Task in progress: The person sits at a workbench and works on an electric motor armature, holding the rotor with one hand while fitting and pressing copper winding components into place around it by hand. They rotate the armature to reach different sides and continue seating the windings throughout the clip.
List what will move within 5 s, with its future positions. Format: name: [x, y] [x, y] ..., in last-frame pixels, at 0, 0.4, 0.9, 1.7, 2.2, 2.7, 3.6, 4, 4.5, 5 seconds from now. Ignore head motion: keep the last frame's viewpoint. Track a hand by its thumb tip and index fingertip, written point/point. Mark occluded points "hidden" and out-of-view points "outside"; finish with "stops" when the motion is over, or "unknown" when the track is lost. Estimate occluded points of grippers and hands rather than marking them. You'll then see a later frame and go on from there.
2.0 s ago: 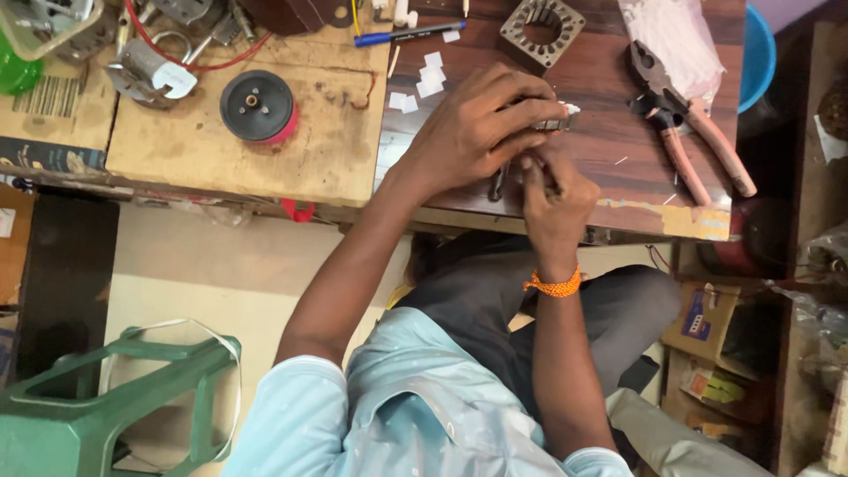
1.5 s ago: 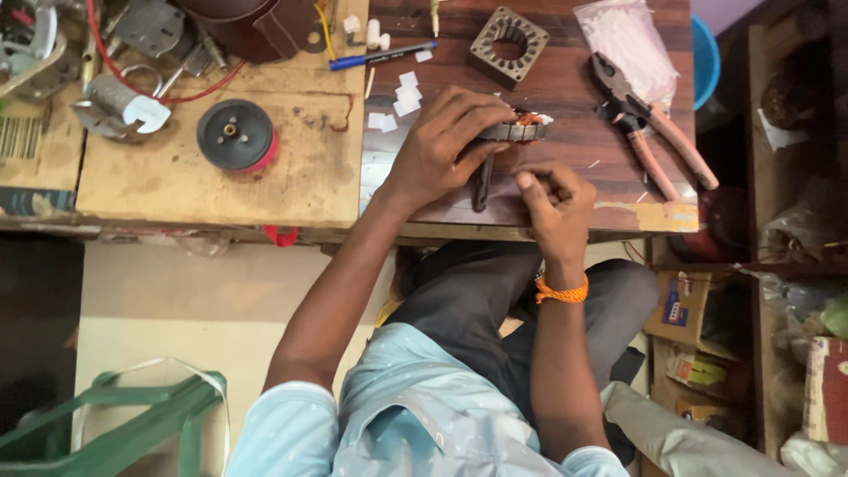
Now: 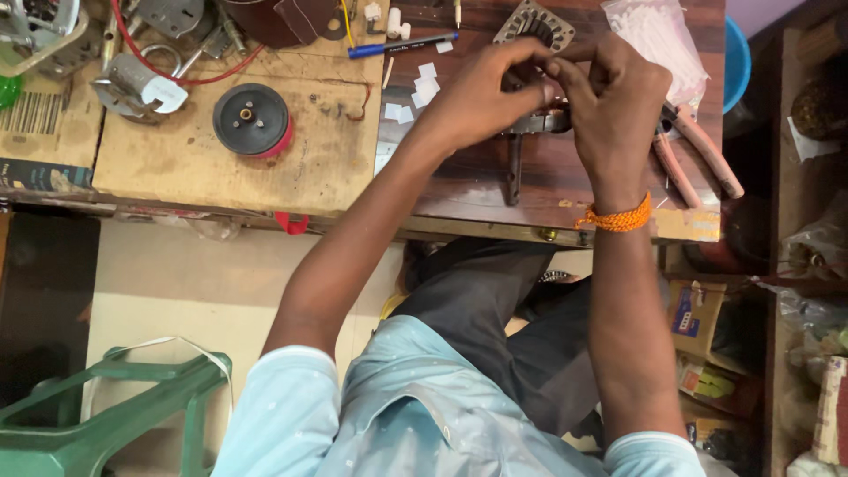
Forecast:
motor armature with copper windings and shaft: [533, 123] [514, 124] [516, 121] [531, 123] [517, 127] [522, 128] [514, 123] stops
left hand: [559, 93]/[560, 68] [528, 106]/[543, 84] [537, 112]/[550, 93] [533, 145]/[534, 103] [505, 142]/[516, 105] [551, 92]/[554, 70] [509, 119]/[520, 107] [513, 160]/[522, 110] [506, 147]/[517, 110] [517, 155]/[516, 110]
right hand: [559, 55]/[571, 56] [535, 113]/[546, 111] [557, 131]/[566, 132] [572, 162]/[579, 162] [561, 110]/[575, 122] [554, 81]/[565, 77] [501, 159]/[512, 158] [515, 177]/[520, 176] [577, 128]/[584, 135] [566, 116]/[575, 117]

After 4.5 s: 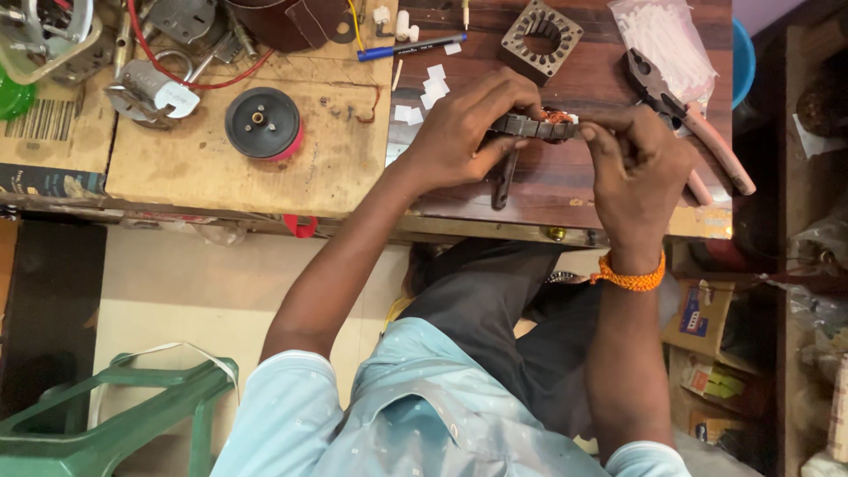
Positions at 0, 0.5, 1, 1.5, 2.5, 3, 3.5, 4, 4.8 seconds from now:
left hand: [519, 144]/[531, 107] [531, 152]/[530, 106] [530, 145]/[531, 105] [547, 97]/[542, 51] [528, 157]/[524, 108] [534, 147]/[528, 104] [562, 103]/[551, 66] [516, 117]/[526, 106] [538, 147]/[533, 103]
right hand: [591, 125]/[597, 131] [579, 113]/[588, 114] [575, 105]/[585, 104] [564, 68]/[573, 64] [524, 166]/[533, 163] [583, 135]/[591, 134] [566, 76]/[574, 73] [526, 140]/[539, 139] [580, 156]/[585, 153]

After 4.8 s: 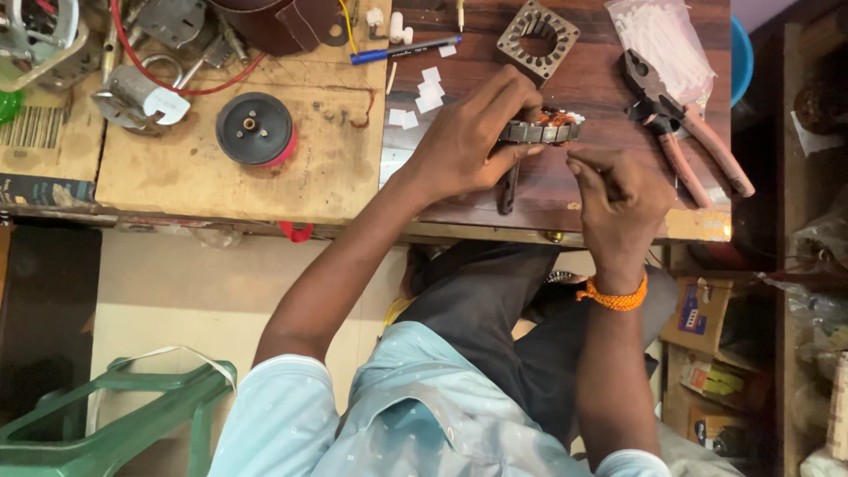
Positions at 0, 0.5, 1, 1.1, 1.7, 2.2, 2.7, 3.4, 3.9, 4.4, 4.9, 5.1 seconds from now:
motor armature with copper windings and shaft: [531, 133] [528, 131] [526, 129] [521, 129] [538, 126] [530, 133] [527, 133] [528, 133] [520, 130] [511, 131] [529, 134] [529, 135]
left hand: [535, 152]/[529, 108] [540, 151]/[529, 105] [547, 107]/[549, 92] [532, 115]/[539, 100] [551, 147]/[546, 107] [522, 149]/[534, 114] [523, 149]/[531, 115] [527, 156]/[530, 118] [536, 140]/[531, 101] [517, 120]/[523, 115] [529, 157]/[526, 115] [520, 156]/[524, 112]
right hand: [577, 160]/[582, 157] [565, 91]/[571, 91] [558, 91]/[569, 85] [553, 115]/[564, 108] [560, 175]/[569, 176] [574, 113]/[596, 131] [571, 123]/[586, 131] [590, 138]/[596, 137] [546, 84]/[558, 78] [527, 143]/[544, 138] [548, 189]/[553, 188] [589, 162]/[598, 166]

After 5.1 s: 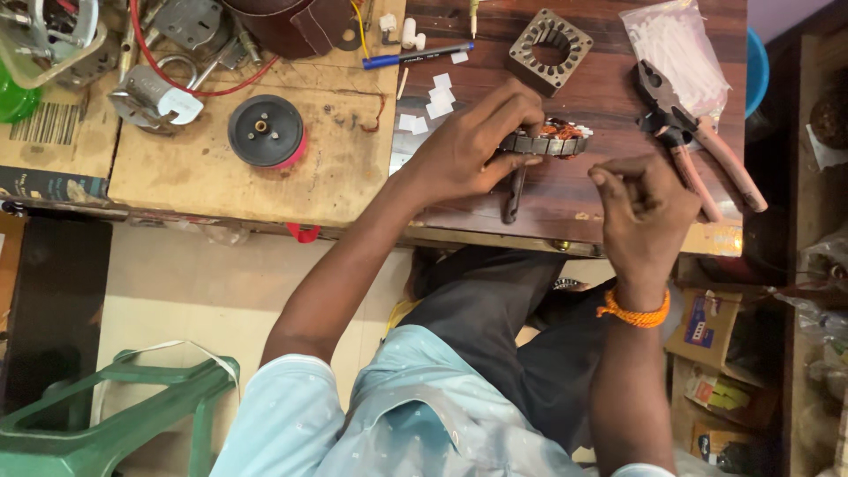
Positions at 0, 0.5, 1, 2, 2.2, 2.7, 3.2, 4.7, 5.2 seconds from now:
left hand: [528, 165]/[533, 121] [540, 160]/[530, 112] [544, 124]/[552, 109] [545, 159]/[554, 123] [545, 161]/[554, 125] [574, 126]/[570, 65] [539, 132]/[550, 122] [542, 161]/[562, 119] [566, 110]/[575, 68]
right hand: [598, 172]/[607, 177] [579, 92]/[596, 100] [559, 113]/[581, 124] [609, 165]/[616, 166] [601, 137]/[609, 145] [576, 77]/[592, 85] [550, 139]/[568, 143] [590, 138]/[601, 147] [573, 80]/[588, 73]

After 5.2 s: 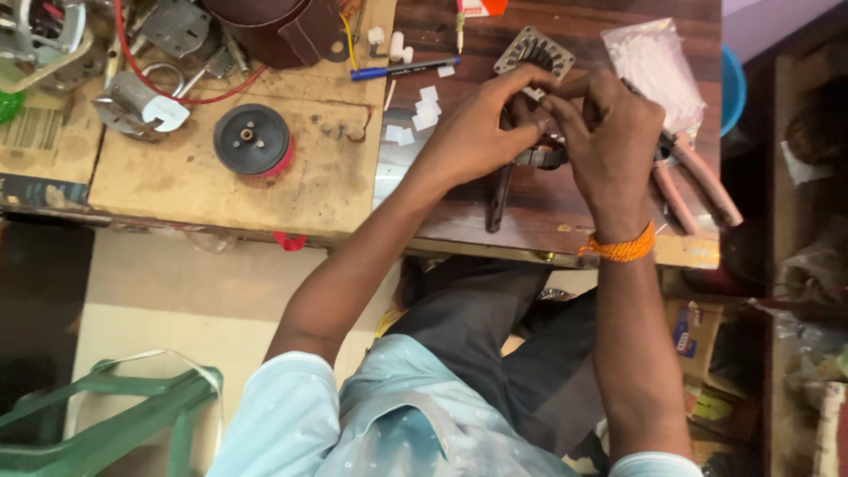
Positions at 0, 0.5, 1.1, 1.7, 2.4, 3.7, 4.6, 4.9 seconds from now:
left hand: [545, 127]/[554, 86] [514, 137]/[520, 131] [520, 173]/[521, 132] [542, 135]/[531, 91] [522, 154]/[519, 131] [533, 132]/[537, 125] [525, 174]/[518, 136] [526, 171]/[518, 133]
right hand: [553, 98]/[566, 92] [510, 172]/[524, 167] [588, 189]/[593, 188] [558, 93]/[567, 90] [506, 201]/[508, 198] [546, 119]/[561, 121] [596, 166]/[604, 169] [583, 113]/[587, 121]

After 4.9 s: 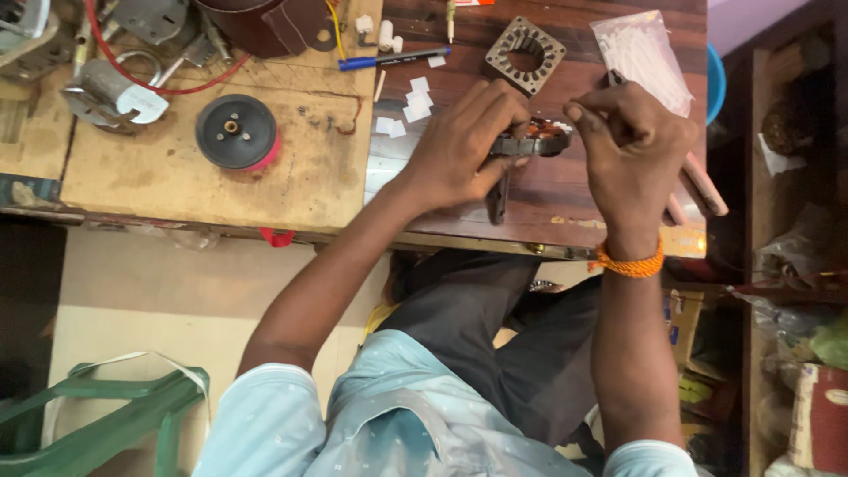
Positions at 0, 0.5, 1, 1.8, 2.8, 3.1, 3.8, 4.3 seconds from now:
left hand: [520, 161]/[514, 122] [521, 173]/[512, 129] [525, 161]/[513, 127] [533, 172]/[516, 128] [547, 119]/[544, 79] [518, 130]/[527, 120] [530, 163]/[535, 129] [525, 163]/[529, 130]
right hand: [576, 103]/[581, 110] [565, 168]/[572, 168] [606, 160]/[617, 182] [557, 195]/[554, 191] [546, 82]/[552, 78] [526, 146]/[540, 140] [581, 179]/[589, 181] [559, 113]/[566, 118]

